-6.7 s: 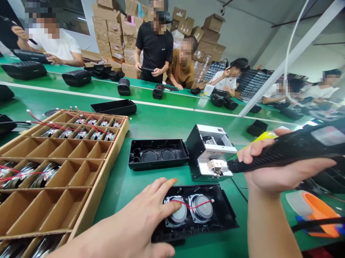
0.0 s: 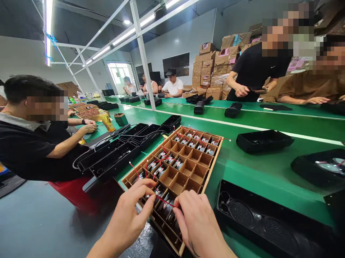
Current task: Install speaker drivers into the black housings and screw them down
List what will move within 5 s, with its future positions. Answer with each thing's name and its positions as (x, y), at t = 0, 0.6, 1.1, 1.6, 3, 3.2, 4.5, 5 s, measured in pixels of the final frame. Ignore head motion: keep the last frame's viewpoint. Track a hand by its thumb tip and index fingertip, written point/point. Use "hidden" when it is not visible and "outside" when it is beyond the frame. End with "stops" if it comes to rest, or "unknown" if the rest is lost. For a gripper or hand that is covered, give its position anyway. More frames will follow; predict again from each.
black speaker housing: (272, 224) (272, 224) (272, 224) (272, 224) (272, 224) (272, 224) (264, 219) (263, 219)
round speaker driver with red wire: (161, 203) (220, 213) outside hidden hidden (250, 202) (248, 212) (247, 211)
round speaker driver with red wire: (171, 211) (262, 247) hidden outside outside (339, 230) (289, 229) (288, 229)
left hand: (153, 193)/(154, 203) (190, 192)/(192, 202) (258, 228)/(252, 250) outside unknown
right hand: (179, 206)/(176, 212) outside unknown

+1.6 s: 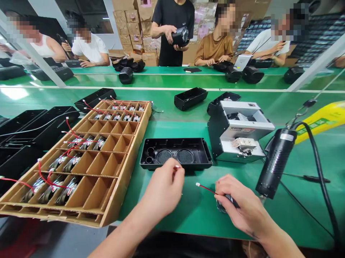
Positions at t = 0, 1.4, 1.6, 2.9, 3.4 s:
round speaker driver with red wire: hidden hidden (161, 150) (165, 157) (165, 157)
round speaker driver with red wire: (226, 201) (240, 165) (198, 141) (185, 154) (185, 154)
right hand: (220, 195)/(220, 201) (248, 173)/(239, 154) (202, 147)/(201, 137) (187, 160)/(181, 150) (186, 161)/(181, 150)

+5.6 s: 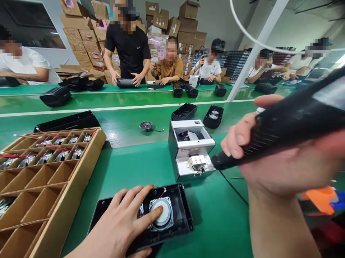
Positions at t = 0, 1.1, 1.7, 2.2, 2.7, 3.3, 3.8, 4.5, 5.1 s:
black electric screwdriver: (286, 125) hidden (190, 133) (188, 136) (184, 139) (172, 151) (221, 135) (251, 133) (197, 153)
black speaker housing: (143, 219) (146, 217) (146, 216) (146, 216) (147, 216) (147, 216) (145, 217) (146, 220) (155, 225)
round speaker driver with red wire: (136, 213) (136, 215) (140, 213) (140, 214) (141, 214) (141, 213) (139, 214) (134, 221) hidden
round speaker driver with red wire: (161, 212) (162, 214) (164, 214) (164, 213) (165, 213) (164, 213) (162, 213) (159, 216) (166, 219)
left hand: (136, 237)/(163, 209) (144, 245)/(163, 212) (146, 238)/(164, 210) (147, 237)/(164, 210) (147, 237)/(165, 210) (146, 236)/(165, 211) (143, 241)/(165, 210) (132, 255)/(157, 222) outside/(162, 221)

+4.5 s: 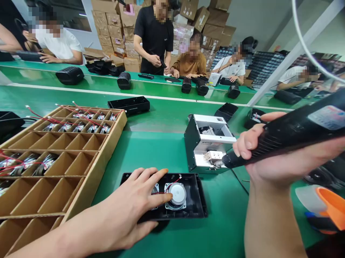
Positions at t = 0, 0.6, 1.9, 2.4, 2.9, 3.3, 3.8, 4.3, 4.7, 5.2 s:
black electric screwdriver: (291, 133) (209, 151) (191, 151) (190, 151) (246, 140) (294, 131) (292, 128) (238, 137) (197, 144) (192, 145)
black speaker housing: (163, 196) (170, 201) (169, 202) (168, 201) (176, 199) (172, 200) (172, 200) (172, 199) (166, 199) (167, 199)
round speaker driver with red wire: (153, 193) hidden hidden hidden (163, 199) (159, 199) (159, 198) (158, 199) (160, 198) (161, 198)
round speaker driver with red wire: (176, 195) (182, 199) (181, 199) (180, 198) (186, 198) stops
left hand: (150, 219)/(173, 199) (155, 233)/(178, 199) (154, 229)/(178, 198) (154, 229)/(178, 198) (161, 228)/(181, 199) (135, 231)/(164, 192) (129, 223)/(163, 197) (136, 228)/(162, 199) (137, 223)/(163, 201) (139, 221)/(163, 201)
right hand: outside/(261, 121) (290, 119)/(202, 126) (230, 155)/(171, 148) (220, 159)/(168, 149) unknown

